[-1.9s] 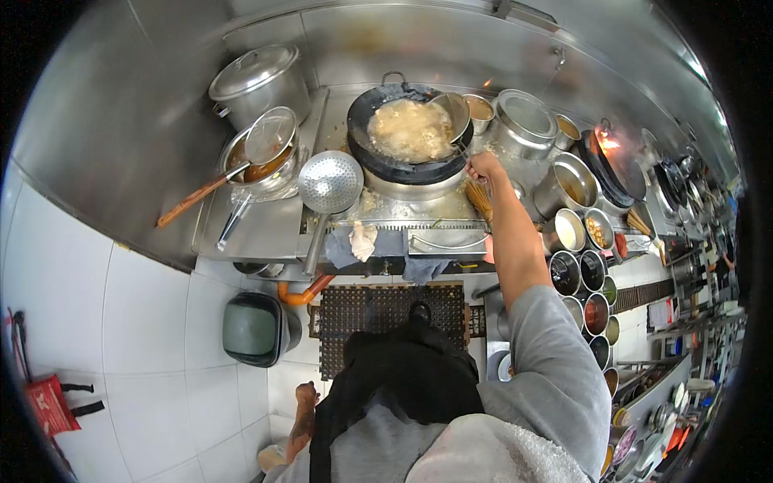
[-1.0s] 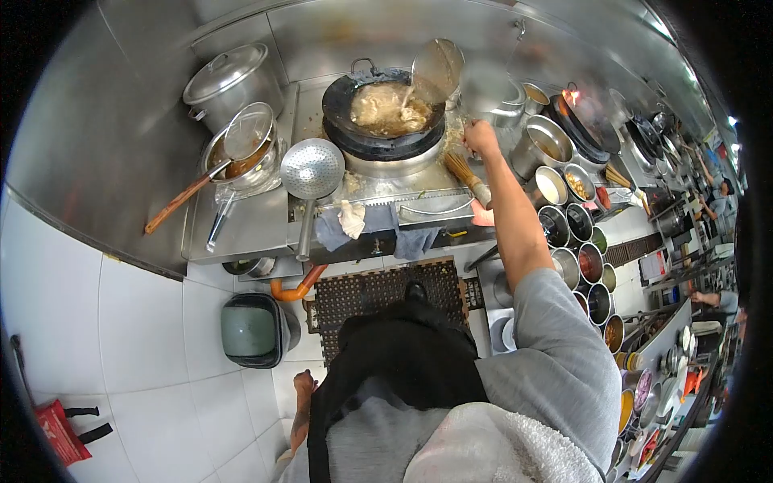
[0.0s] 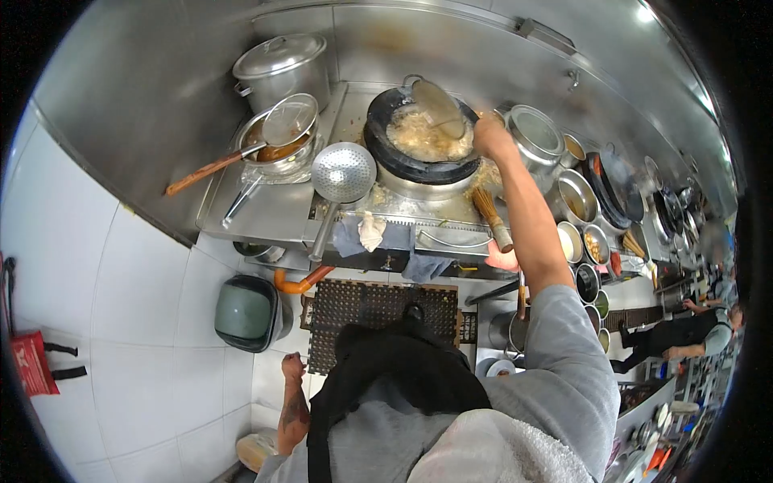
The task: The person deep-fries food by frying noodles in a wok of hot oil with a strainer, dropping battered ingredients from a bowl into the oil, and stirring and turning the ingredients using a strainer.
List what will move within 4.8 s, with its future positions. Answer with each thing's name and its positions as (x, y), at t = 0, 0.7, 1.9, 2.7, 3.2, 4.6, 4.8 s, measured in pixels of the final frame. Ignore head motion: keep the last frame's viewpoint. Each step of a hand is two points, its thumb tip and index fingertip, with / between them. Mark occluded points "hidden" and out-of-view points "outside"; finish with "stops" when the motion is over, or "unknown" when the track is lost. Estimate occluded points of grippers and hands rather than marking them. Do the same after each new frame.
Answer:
large wire-handled mesh strainer: (438, 109) (441, 101) (421, 116) (502, 147) (460, 130) (469, 123) (505, 106)
left hand: (297, 355)/(301, 359) (300, 379)/(294, 380) (307, 384)/(301, 383) (300, 383)/(294, 383) (306, 365)/(301, 361) (438, 280)/(432, 284) (357, 335)/(352, 334)
right hand: (478, 142)/(478, 140) (475, 160)/(476, 159) (451, 165)/(451, 171) (518, 189)/(521, 189) (523, 219)/(523, 201) (525, 196)/(522, 194) (552, 190)/(550, 182)

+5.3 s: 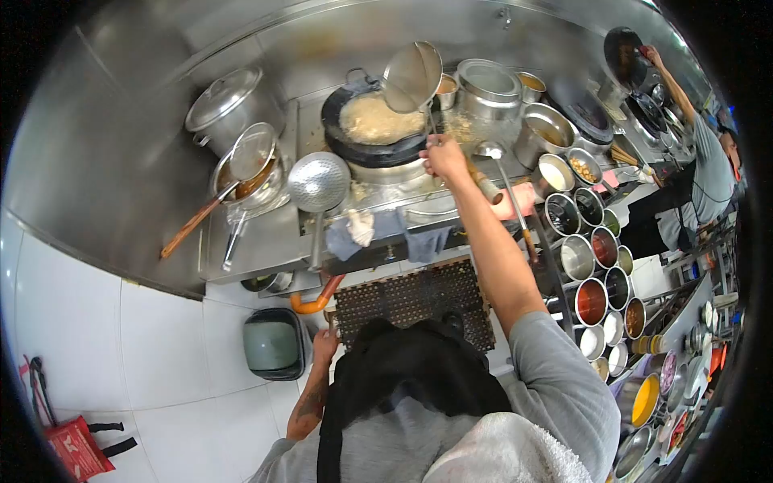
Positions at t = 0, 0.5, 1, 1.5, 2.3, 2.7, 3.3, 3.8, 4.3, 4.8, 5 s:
large wire-handled mesh strainer: (412, 77) (256, 153) (244, 155) (244, 155) (244, 155) (244, 155) (244, 155) (244, 155) (333, 83) (387, 71) (379, 81)
left hand: (337, 331)/(337, 334) (222, 254)/(237, 254) (218, 254)/(231, 252) (331, 350)/(331, 354) outside outside (309, 337)/(305, 321) (218, 227)/(233, 226) (295, 159)/(296, 159) (355, 122)/(353, 124) (356, 115)/(352, 119)
right hand: (428, 144)/(426, 139) (233, 215)/(234, 217) (305, 314)/(312, 304) (476, 482)/(477, 475) outside outside (447, 456)/(462, 450) (459, 427)/(469, 424) (456, 379)/(460, 377) (498, 367)/(497, 368) (509, 358)/(510, 359)

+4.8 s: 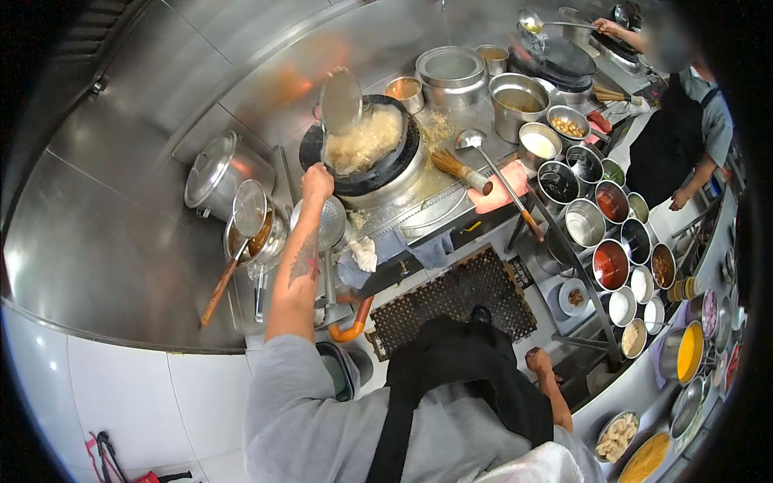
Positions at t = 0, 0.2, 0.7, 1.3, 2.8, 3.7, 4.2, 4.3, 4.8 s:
large wire-handled mesh strainer: (341, 101) (336, 114) (335, 112) (312, 102) (377, 129) (394, 76) (421, 94) (414, 78) (377, 129)
left hand: (321, 167)/(321, 168) (318, 162)/(316, 165) (324, 178)/(321, 176) (307, 176)/(305, 177) (411, 414)/(410, 418) (390, 395)/(388, 397) (393, 390)/(387, 391) (394, 387)/(388, 388) (385, 352)/(387, 353)
right hand: (530, 354)/(530, 355) (540, 343)/(541, 343) (531, 321)/(533, 323) (520, 331)/(522, 330) (419, 136)/(414, 141) (440, 117)/(441, 120) (466, 132)/(466, 129) (467, 124)/(467, 117) (475, 158)/(454, 137)

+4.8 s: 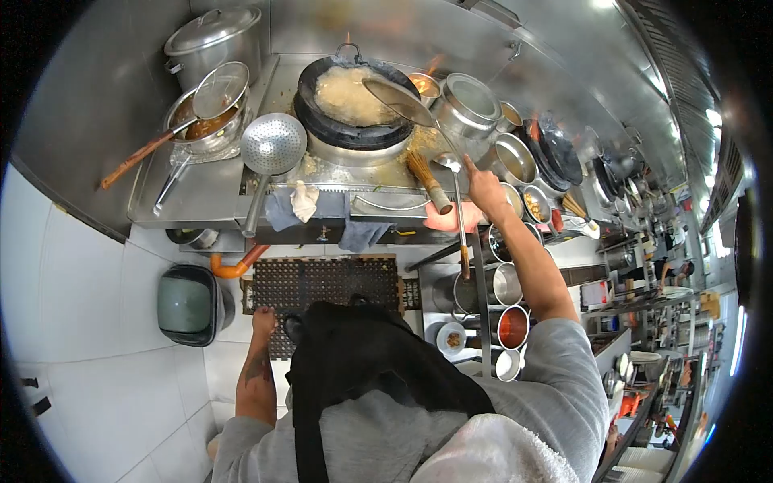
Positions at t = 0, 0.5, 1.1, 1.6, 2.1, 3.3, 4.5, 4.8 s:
large wire-handled mesh strainer: (399, 101) (443, 130) (437, 129) (446, 121) (419, 81) (435, 108) (407, 63) (403, 80)
left hand: (271, 308)/(271, 310) (271, 349)/(270, 351) (268, 328)/(271, 328) (263, 354)/(267, 357) (268, 343)/(271, 343) (259, 325)/(256, 324) (251, 346)/(254, 348) (251, 359)/(255, 360)
right hand: (477, 182)/(472, 155) (514, 203)/(509, 181) (481, 156)/(484, 155) (496, 142)/(499, 143) (482, 151)/(478, 138) (476, 180)/(474, 170) (433, 134)/(436, 133) (423, 144)/(425, 142)

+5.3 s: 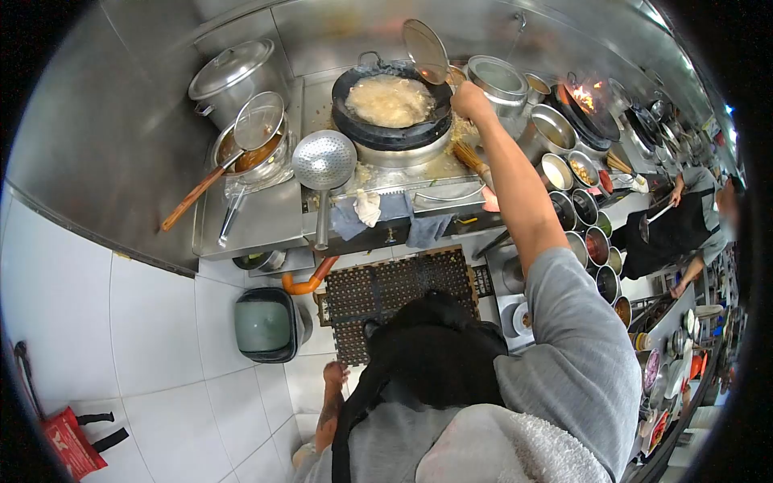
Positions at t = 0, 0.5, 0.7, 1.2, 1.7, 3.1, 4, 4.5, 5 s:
large wire-handled mesh strainer: (425, 52) (438, 98) (460, 78) (460, 72) (468, 104) (398, 67) (463, 63) (520, 115) hidden
left hand: (338, 360)/(339, 360) (359, 381)/(352, 382) (352, 362)/(354, 362) (346, 353)/(343, 349) (353, 365)/(345, 365) (348, 364)/(344, 364) (455, 190)/(455, 200) (502, 200)/(500, 202) (446, 129)/(450, 130)
right hand: (457, 100)/(460, 101) (470, 124)/(468, 126) (493, 129)/(491, 133) (498, 115)/(498, 121) (499, 136)/(502, 135) (459, 113)/(458, 112) (506, 140)/(503, 125) (572, 169)/(570, 155) (510, 180)/(516, 177)

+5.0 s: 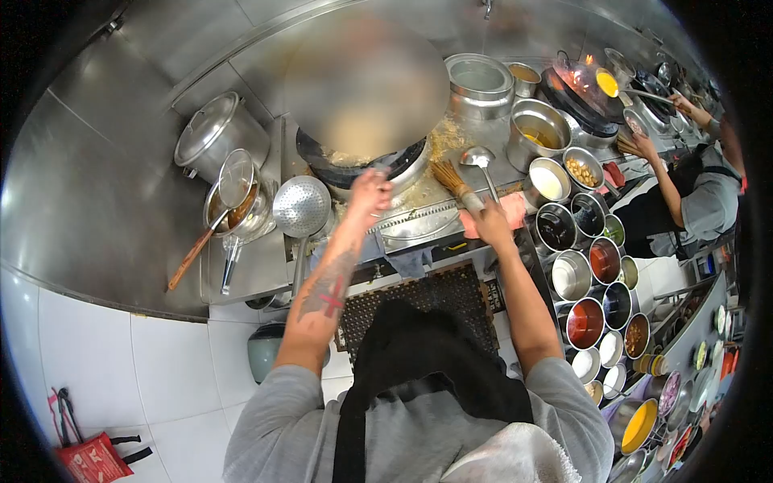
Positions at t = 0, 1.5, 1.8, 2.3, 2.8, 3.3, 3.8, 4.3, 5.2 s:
large wire-handled mesh strainer: hidden hidden (296, 100) (339, 133) (302, 120) (290, 120) (290, 116) (298, 109) (436, 69)
long steel ladle with wooden grip: (477, 158) hidden hidden (352, 104) (331, 96) (317, 115) (406, 93) (467, 150) (467, 150)
left hand: (381, 174)/(388, 172) (291, 177)/(289, 161) (269, 156)/(270, 159) (306, 184)/(310, 185) (282, 176)/(286, 172) (273, 172)/(278, 171) (269, 170)/(275, 171) (283, 158)/(280, 159) (381, 110)/(381, 113)
right hand: (474, 211)/(484, 204) (379, 190)/(381, 190) (393, 158)/(397, 163) (392, 165)/(399, 173) (375, 188)/(385, 184) (359, 184)/(364, 178) (459, 187)/(464, 191) (505, 239)/(511, 235) (507, 313)/(516, 304)

